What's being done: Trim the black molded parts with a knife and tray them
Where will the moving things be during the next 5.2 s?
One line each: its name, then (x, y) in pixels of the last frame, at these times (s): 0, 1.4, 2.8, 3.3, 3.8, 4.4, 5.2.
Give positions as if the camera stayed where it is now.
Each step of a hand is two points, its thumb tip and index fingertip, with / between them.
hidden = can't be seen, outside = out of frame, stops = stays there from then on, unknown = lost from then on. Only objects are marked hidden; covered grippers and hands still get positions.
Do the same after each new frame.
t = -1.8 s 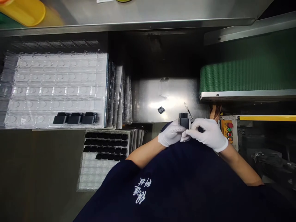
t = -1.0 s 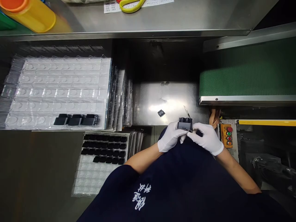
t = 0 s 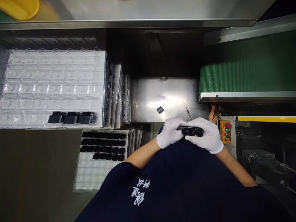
black molded plastic part: (192, 131) (191, 127) (203, 140) (205, 138) (209, 134) hidden hidden
left hand: (191, 128)/(188, 130) (189, 121)/(186, 129) (209, 158)/(214, 131) (212, 152)/(213, 128) (223, 136)/(222, 131) (179, 130)/(179, 140) unknown
right hand: (185, 136)/(187, 126) (197, 128)/(200, 119) (210, 145)/(195, 138) (211, 138)/(196, 135) (224, 144)/(206, 139) (187, 141)/(180, 139) (143, 124)/(139, 118)

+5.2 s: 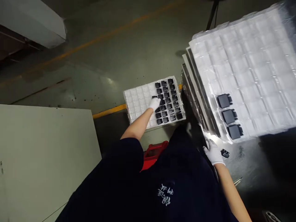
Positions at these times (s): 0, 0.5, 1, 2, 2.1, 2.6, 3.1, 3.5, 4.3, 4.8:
black molded plastic part: (225, 154) (225, 154) (225, 154) (231, 164) (233, 166) (262, 208) outside outside outside outside
right hand: (204, 146)/(206, 137) (200, 150)/(204, 144) (199, 146)/(201, 143) (224, 189)/(221, 182) (229, 189)/(225, 181) outside/(251, 208) outside outside outside outside

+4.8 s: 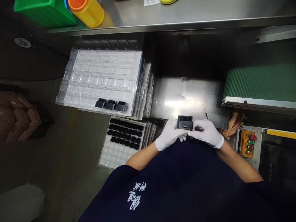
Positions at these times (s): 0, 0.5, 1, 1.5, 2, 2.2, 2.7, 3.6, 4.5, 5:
black molded plastic part: (185, 123) (191, 133) (191, 132) (190, 130) (192, 134) (193, 134) (193, 137) (196, 133) (195, 132) (195, 129)
left hand: (193, 130)/(186, 134) (189, 132)/(186, 134) (185, 130)/(181, 134) (185, 122)/(182, 131) (188, 123)/(182, 136) (188, 124)/(183, 136) (193, 127)/(182, 136) (192, 127)/(182, 136) (190, 126)/(182, 135) (190, 124)/(182, 134)
right hand: (186, 133)/(191, 136) (185, 141)/(185, 128) (186, 138)/(187, 128) (190, 129)/(188, 125) (187, 135)/(189, 126) (189, 135)/(190, 129) (190, 134)/(190, 130) (197, 127)/(192, 130) (187, 134)/(188, 128) (187, 129)/(188, 127)

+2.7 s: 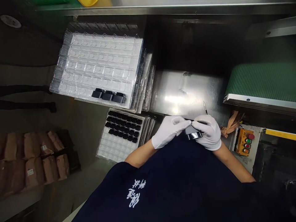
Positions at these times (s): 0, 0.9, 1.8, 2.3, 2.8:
black molded plastic part: (193, 132) (196, 128) (195, 127) (194, 125) (193, 124)
left hand: (194, 122)/(181, 131) (192, 122)/(181, 131) (190, 121)/(181, 130) (190, 120)/(181, 129) (190, 117)/(178, 126)
right hand: (190, 129)/(190, 125) (198, 122)/(192, 126) (186, 129)/(188, 124) (187, 124)/(188, 122) (196, 117)/(189, 122)

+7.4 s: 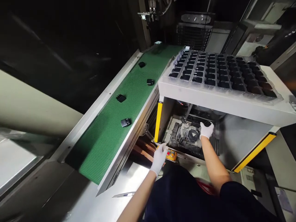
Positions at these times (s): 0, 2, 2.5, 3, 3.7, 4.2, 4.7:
black molded plastic part: (207, 124) (159, 156) (141, 176) (114, 205) stops
black molded plastic part: (126, 123) (126, 123) (126, 123) (126, 123) (115, 129) (123, 188) (124, 183)
right hand: (203, 120)/(207, 120) (146, 173)/(146, 166) unknown

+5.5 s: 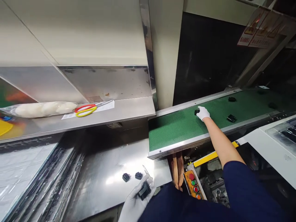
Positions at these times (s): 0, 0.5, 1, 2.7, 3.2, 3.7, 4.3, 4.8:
black molded plastic part: (144, 191) (141, 190) (132, 193) (149, 221) (153, 221) (148, 218) stops
black molded plastic part: (197, 112) (188, 115) (176, 131) (157, 149) stops
slim metal trimming knife: (147, 172) (147, 172) (147, 172) (156, 204) (159, 206) (162, 197) (161, 200) (158, 197)
left hand: (142, 184)/(146, 176) (147, 194)/(149, 183) (138, 194)/(142, 186) outside outside outside stops
right hand: (197, 114)/(197, 108) (187, 119)/(186, 115) (171, 134)/(171, 130) (153, 205)/(158, 192) (159, 197)/(170, 197) (157, 192)/(173, 181) (158, 198)/(165, 185) (151, 198)/(167, 187)

